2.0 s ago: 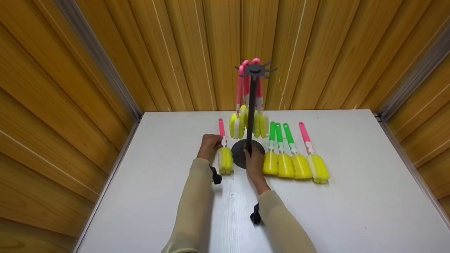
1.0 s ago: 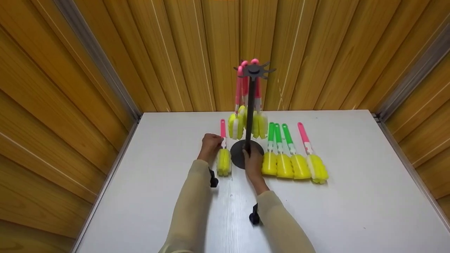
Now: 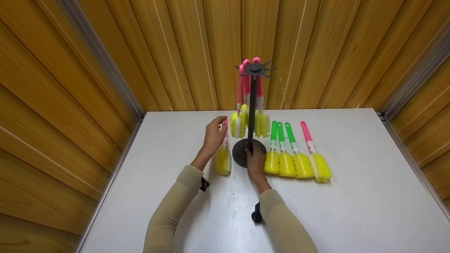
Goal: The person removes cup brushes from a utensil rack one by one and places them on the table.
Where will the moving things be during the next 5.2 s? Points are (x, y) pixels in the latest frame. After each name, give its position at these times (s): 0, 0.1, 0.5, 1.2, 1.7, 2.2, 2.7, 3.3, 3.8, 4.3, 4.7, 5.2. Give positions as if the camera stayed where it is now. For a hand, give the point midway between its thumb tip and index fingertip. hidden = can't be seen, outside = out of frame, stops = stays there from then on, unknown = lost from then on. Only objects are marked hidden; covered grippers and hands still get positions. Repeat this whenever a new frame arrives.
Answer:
pink-handled yellow sponge brush: (239, 106) (239, 106) (239, 106) (240, 106) (240, 107) (239, 109) (236, 111) (236, 110) (234, 108) (232, 108) (230, 108) (226, 108)
left hand: (230, 122) (231, 116) (239, 105) (244, 102) (244, 104) (243, 105) (241, 107) (240, 105) (239, 104) (236, 103) (233, 102) (230, 103)

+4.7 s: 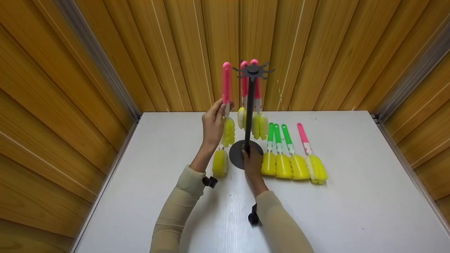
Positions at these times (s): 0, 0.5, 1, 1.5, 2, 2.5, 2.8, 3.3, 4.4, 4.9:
pink-handled yellow sponge brush: (227, 109) (224, 110) (220, 113) (211, 118) (202, 123) (202, 131) (203, 136) (203, 140) (206, 145) (210, 145)
left hand: (231, 104) (227, 104) (222, 108) (215, 112) (206, 117) (203, 126) (202, 129) (201, 133) (206, 139) (212, 138)

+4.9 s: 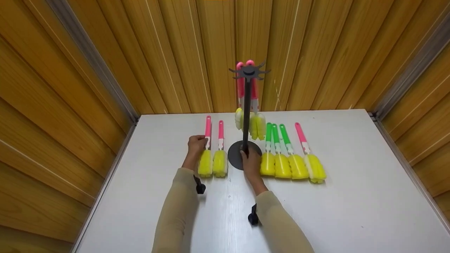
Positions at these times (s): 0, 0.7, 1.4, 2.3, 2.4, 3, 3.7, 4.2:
pink-handled yellow sponge brush: (207, 147) (208, 147) (208, 148) (210, 148) (209, 148) (209, 161) stops
left hand: (210, 140) (211, 141) (212, 142) (213, 142) (212, 142) (212, 139) (228, 121) (235, 115)

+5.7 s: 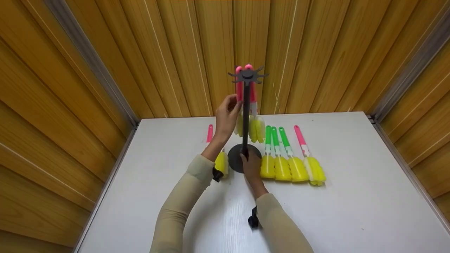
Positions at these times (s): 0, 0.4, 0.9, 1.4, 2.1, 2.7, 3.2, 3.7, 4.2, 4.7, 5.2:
pink-handled yellow sponge brush: (239, 105) (233, 107) (231, 109) (232, 110) (229, 110) (228, 106) (226, 110) (223, 112) (222, 115) (221, 122) (216, 124)
left hand: (245, 101) (238, 102) (238, 104) (238, 106) (235, 105) (232, 100) (230, 104) (226, 107) (225, 109) (225, 115) (219, 118)

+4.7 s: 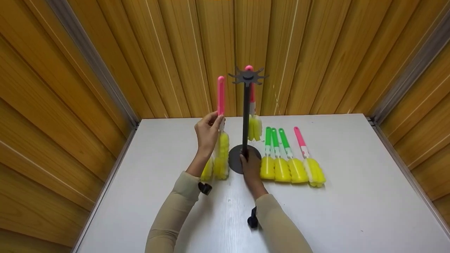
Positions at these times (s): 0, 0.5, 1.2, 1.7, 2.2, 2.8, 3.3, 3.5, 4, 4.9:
pink-handled yellow sponge brush: (221, 122) (216, 125) (209, 127) (203, 124) (197, 127) (192, 133) (189, 138) (191, 141) (195, 145) (196, 148)
left hand: (226, 116) (219, 119) (211, 119) (204, 119) (192, 121) (188, 126) (188, 130) (189, 132) (193, 138) (199, 142)

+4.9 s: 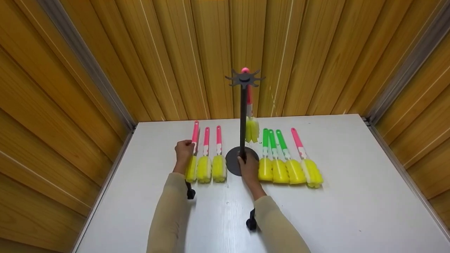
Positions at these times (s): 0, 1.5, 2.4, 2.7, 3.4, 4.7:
left hand: (197, 145) (198, 143) (231, 117) (241, 109) (249, 105) (253, 104)

